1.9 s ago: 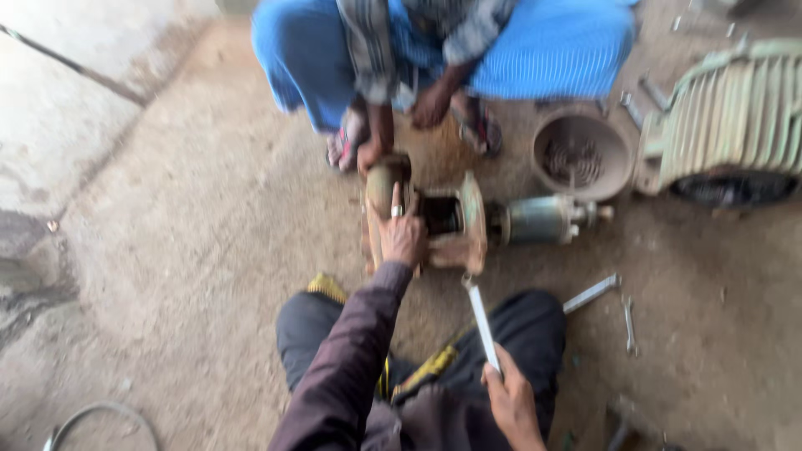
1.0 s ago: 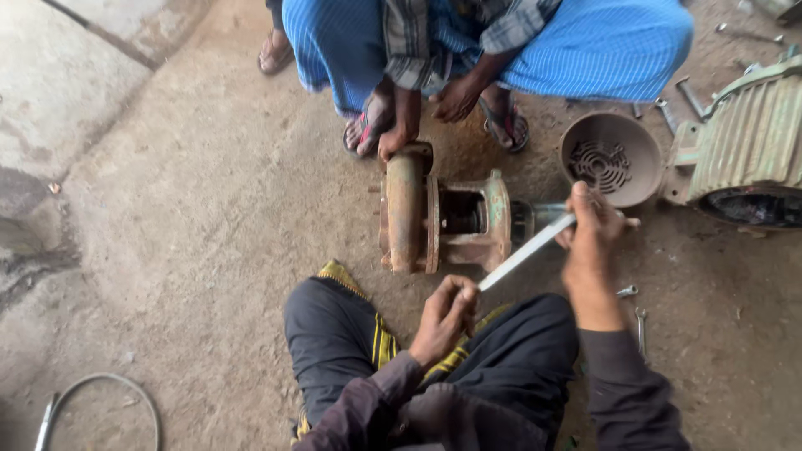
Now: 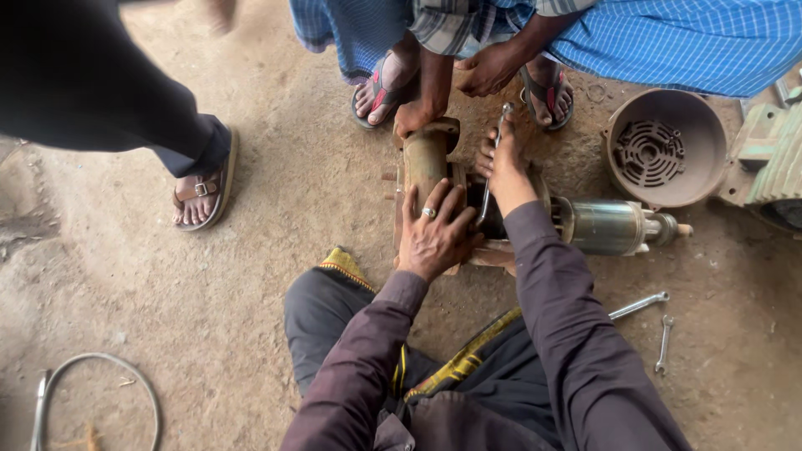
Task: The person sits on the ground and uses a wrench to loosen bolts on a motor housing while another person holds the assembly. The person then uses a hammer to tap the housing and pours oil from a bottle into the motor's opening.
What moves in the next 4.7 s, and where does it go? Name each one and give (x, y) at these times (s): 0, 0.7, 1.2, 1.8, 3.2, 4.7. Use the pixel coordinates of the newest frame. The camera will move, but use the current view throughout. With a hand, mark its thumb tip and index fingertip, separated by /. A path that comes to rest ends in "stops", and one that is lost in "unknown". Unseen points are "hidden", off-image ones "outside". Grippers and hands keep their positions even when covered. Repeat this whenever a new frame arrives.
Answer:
long silver ring spanner: (494, 165) (480, 169) (469, 316) (476, 311) (583, 170) (449, 285)
rusty pump housing with motor rotor: (511, 215) (496, 215) (490, 230) (500, 221) (503, 195) (487, 204)
left hand: (479, 237)/(471, 209) (457, 247)/(461, 232) (450, 273)/(444, 233) (453, 271)/(444, 218) (461, 233)/(451, 195) (430, 247)/(435, 195)
right hand: (510, 106)/(490, 131) (500, 106)/(487, 136) (461, 340)/(458, 331) (468, 339)/(468, 331) (606, 130)/(579, 149) (429, 321)/(439, 303)

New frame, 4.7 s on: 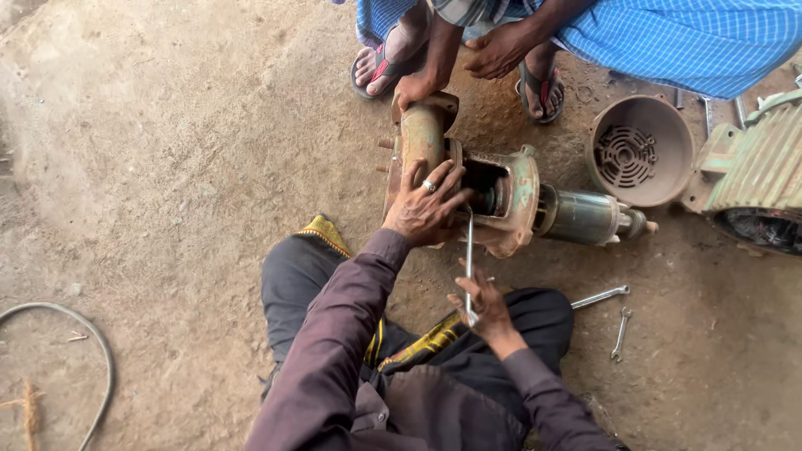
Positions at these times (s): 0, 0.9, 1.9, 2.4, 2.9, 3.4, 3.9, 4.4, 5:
long silver ring spanner: (470, 266) (534, 250) (492, 121) (531, 119) (466, 261) (471, 245) (528, 248) (494, 117) (468, 94)
rusty pump housing with motor rotor: (504, 200) (520, 185) (515, 160) (519, 165) (505, 184) (499, 171) (498, 172) (503, 152) (497, 154)
left hand: (459, 231)/(469, 187) (483, 223)/(484, 188) (465, 191)/(468, 159) (465, 191)/(468, 161) (456, 219)/(472, 173) (448, 209)/(456, 162) (447, 207)/(451, 164) (448, 186)/(451, 138) (446, 194)/(448, 150)
right hand: (449, 296)/(461, 280) (526, 265)/(538, 260) (502, 77)/(487, 98) (563, 88)/(531, 112) (447, 279)/(455, 268) (456, 265)/(467, 261) (522, 248)/(519, 245) (507, 78)/(498, 73) (471, 65)/(456, 64)

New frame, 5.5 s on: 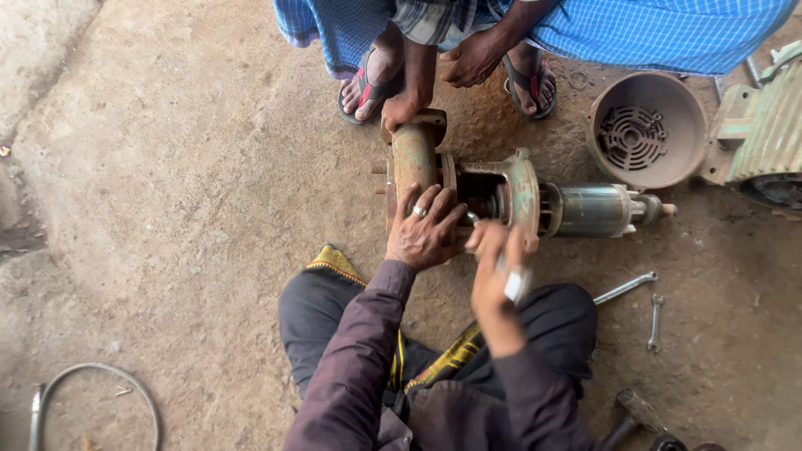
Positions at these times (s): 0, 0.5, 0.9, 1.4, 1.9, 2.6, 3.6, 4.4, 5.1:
long silver ring spanner: (494, 253) (422, 276) (426, 272) (380, 250) (380, 250) hidden (532, 226) (533, 239) (536, 278)
left hand: (465, 246)/(461, 203) (460, 248)/(462, 207) (466, 242)/(463, 204) (464, 242)/(468, 204) (457, 230)/(468, 206) (462, 232)/(470, 210) (447, 221)/(452, 192) stops
right hand: (525, 229)/(493, 262) (431, 306)/(428, 277) (430, 277)/(435, 264) (422, 296)/(420, 289) (380, 257)/(385, 229) (408, 265)/(408, 246) (530, 223)/(528, 205) (530, 233)/(525, 218) (533, 269)/(523, 254)

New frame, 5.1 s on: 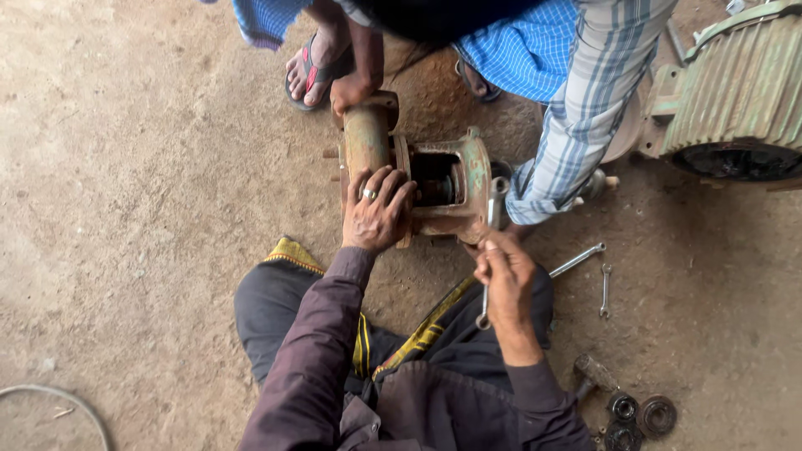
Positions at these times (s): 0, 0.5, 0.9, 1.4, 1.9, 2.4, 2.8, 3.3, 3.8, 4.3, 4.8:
long silver ring spanner: (491, 253) (493, 252) (454, 147) (434, 119) (469, 154) (551, 222) (575, 360) (567, 339) (447, 163) (428, 126) (445, 117)
rusty pump housing with motor rotor: (459, 185) (459, 182) (454, 182) (457, 171) (460, 175) (461, 180) (469, 191) (482, 204) (476, 185) (461, 170) (465, 171)
left hand: (406, 203)/(411, 182) (405, 201)/(408, 173) (407, 202)/(409, 172) (407, 195)/(409, 165) (408, 197)/(411, 168) (419, 203)/(421, 177) (423, 205)/(419, 201) (424, 202)/(423, 173) (407, 181)/(408, 164) (403, 172)/(401, 156) (402, 175)/(402, 159)
right hand: (488, 245)/(478, 232) (501, 225)/(482, 226) (474, 110)/(454, 125) (446, 78)/(430, 101) (488, 124)/(474, 160) (583, 191)/(551, 229) (582, 324)/(578, 364) (594, 311)/(556, 304) (443, 126)/(436, 125) (423, 89)/(418, 85) (458, 82)/(442, 88)

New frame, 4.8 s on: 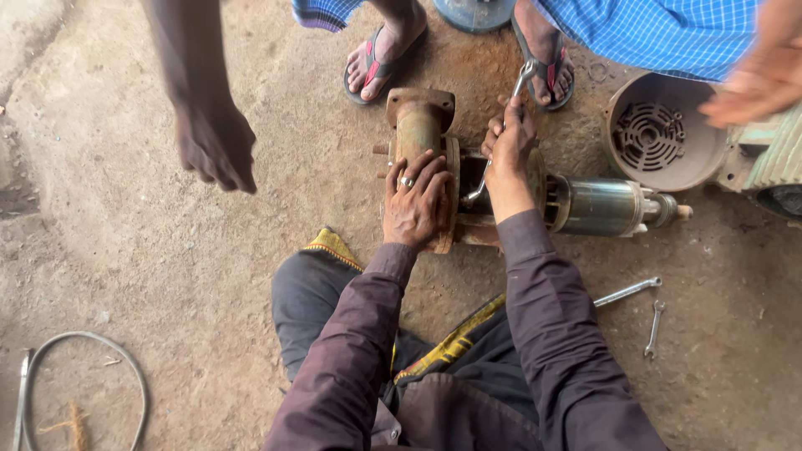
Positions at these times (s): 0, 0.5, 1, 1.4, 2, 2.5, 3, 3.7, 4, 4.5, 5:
long silver ring spanner: (499, 133) (508, 223) (476, 277) (498, 268) (518, 265) (581, 388) (582, 411) (583, 414) (583, 418) (626, 432) (600, 364)
rusty pump housing with motor rotor: (514, 195) (515, 197) (512, 205) (511, 198) (510, 201) (517, 204) (520, 209) (519, 207) (518, 207) (509, 211) (509, 211)
left hand: (445, 191)/(448, 175) (447, 191)/(448, 177) (446, 196)/(444, 181) (446, 193)/(447, 175) (450, 199)/(451, 180) (467, 204)/(465, 205) (469, 210)/(471, 200) (466, 211)/(472, 195) (466, 211)/(474, 210) (606, 239)/(604, 234) (564, 339)/(558, 318)
right hand: (518, 97)/(500, 101) (507, 206)/(502, 230) (467, 288)/(466, 281) (487, 274)/(496, 267) (505, 273)/(515, 268) (575, 389)/(568, 378) (578, 415)/(568, 403) (579, 418)/(568, 407) (580, 421)/(568, 411) (618, 401)/(604, 401) (602, 321)/(593, 315)

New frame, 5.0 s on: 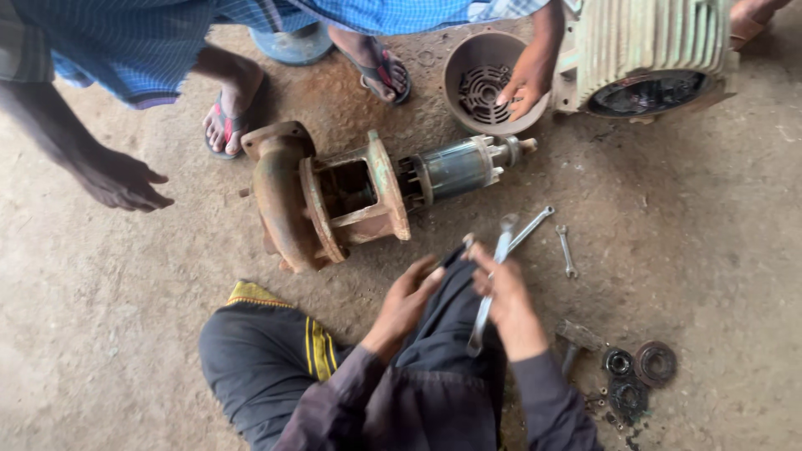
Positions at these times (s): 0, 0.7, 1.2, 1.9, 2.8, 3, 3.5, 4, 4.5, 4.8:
long silver ring spanner: (491, 286) (522, 285) (416, 402) (383, 304) (368, 317) (367, 310) (373, 288) (366, 260) (349, 266) (348, 270)
left hand: (439, 275)/(439, 262) (297, 341)/(307, 332) (380, 322)/(393, 313) (305, 305)/(295, 292) (314, 331)/(308, 319) (312, 325)/(301, 311) (333, 271)/(299, 224) (345, 252)/(298, 215) (338, 251)/(299, 214) (321, 242)/(299, 214)
right hand: (477, 250)/(472, 249) (520, 249)/(505, 252) (412, 373)/(398, 368) (394, 319)/(389, 300) (375, 322)/(370, 335) (372, 312)/(369, 326) (365, 296)/(367, 309) (370, 277)/(386, 269) (357, 276)/(373, 270) (357, 281)/(368, 277)

